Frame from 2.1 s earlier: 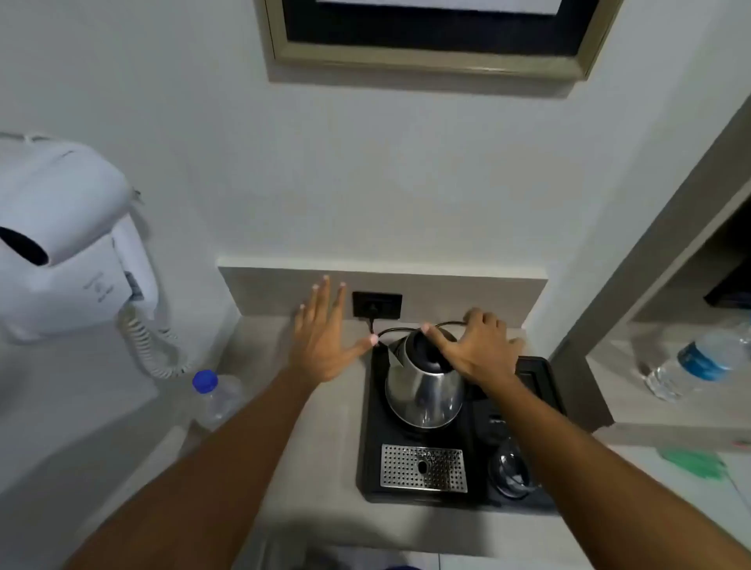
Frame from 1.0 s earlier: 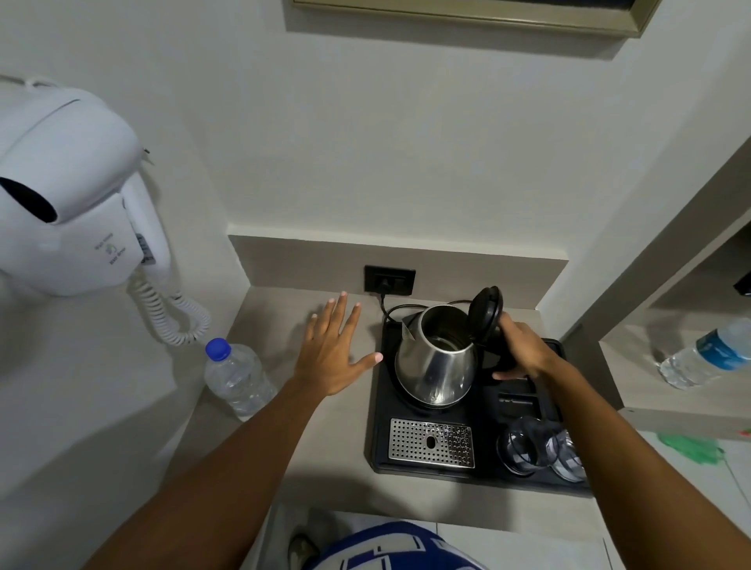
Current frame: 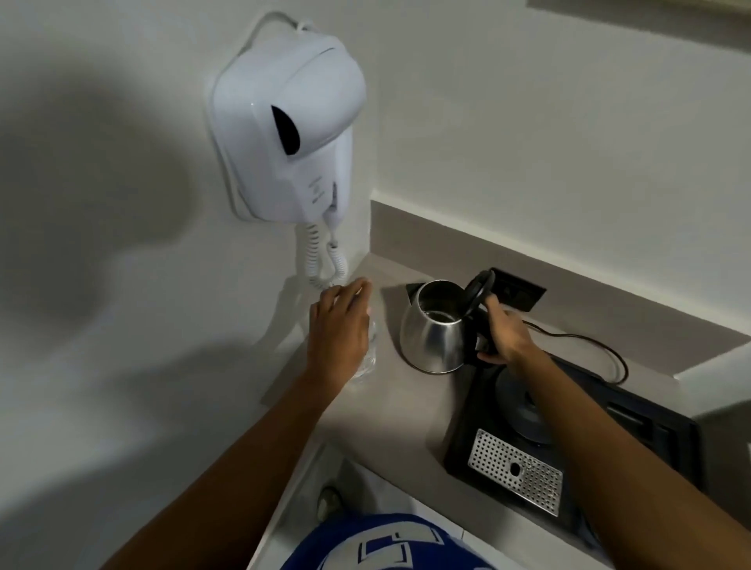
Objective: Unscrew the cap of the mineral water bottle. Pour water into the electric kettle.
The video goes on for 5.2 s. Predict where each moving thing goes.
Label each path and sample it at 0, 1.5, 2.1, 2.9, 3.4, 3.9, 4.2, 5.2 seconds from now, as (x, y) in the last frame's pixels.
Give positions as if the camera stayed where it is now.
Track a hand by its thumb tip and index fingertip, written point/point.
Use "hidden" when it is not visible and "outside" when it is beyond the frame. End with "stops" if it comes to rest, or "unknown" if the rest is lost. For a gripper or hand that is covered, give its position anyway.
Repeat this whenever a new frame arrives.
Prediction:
clear plastic water bottle: (363, 344) (363, 344) (357, 329) (367, 353) (359, 361) (358, 358) (358, 358) (364, 333)
left hand: (366, 311)/(367, 290) (382, 430)/(385, 407) (378, 355)/(351, 322) (401, 359)/(396, 324) (394, 368)/(381, 341) (395, 365)/(382, 337) (394, 365)/(382, 338) (380, 356)/(359, 316)
right hand: (483, 291)/(477, 312) (474, 298)/(463, 315) stops

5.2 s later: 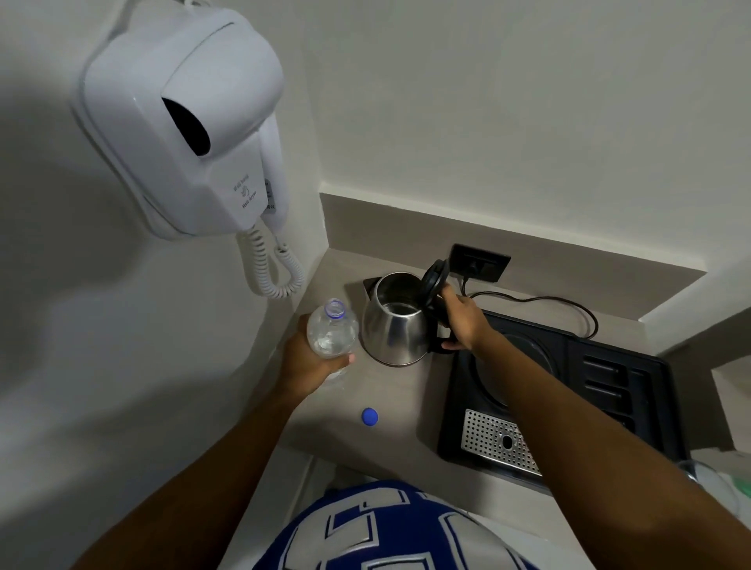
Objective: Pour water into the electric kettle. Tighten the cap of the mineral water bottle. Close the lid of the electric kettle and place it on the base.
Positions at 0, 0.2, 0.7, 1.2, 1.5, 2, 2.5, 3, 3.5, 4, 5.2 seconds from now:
stainless steel electric kettle: (399, 320) (396, 319) (395, 319) (395, 318) (395, 320) (397, 319) (401, 316) (402, 322) (473, 317) (554, 364) (553, 366)
blue bottle cap: (370, 416) (370, 416) (374, 420) (320, 310) (311, 309) stops
left hand: (353, 357)/(324, 319) (348, 364)/(310, 323) (375, 441)/(377, 413) (324, 314)/(320, 298) (317, 316)/(313, 297) (326, 315)/(316, 293) (410, 338)/(393, 290) (409, 332)/(395, 293) (462, 313)/(470, 289) (549, 347)/(560, 333) (567, 348)/(540, 313)
right hand: (438, 277)/(432, 301) (438, 277)/(432, 300) (442, 280)/(434, 300) (441, 279)/(432, 299) (441, 279)/(434, 299) (438, 280)/(433, 301) (401, 273)/(429, 304) (394, 279)/(431, 310) (490, 279)/(517, 296) (591, 320)/(605, 345) (638, 330)/(603, 341)

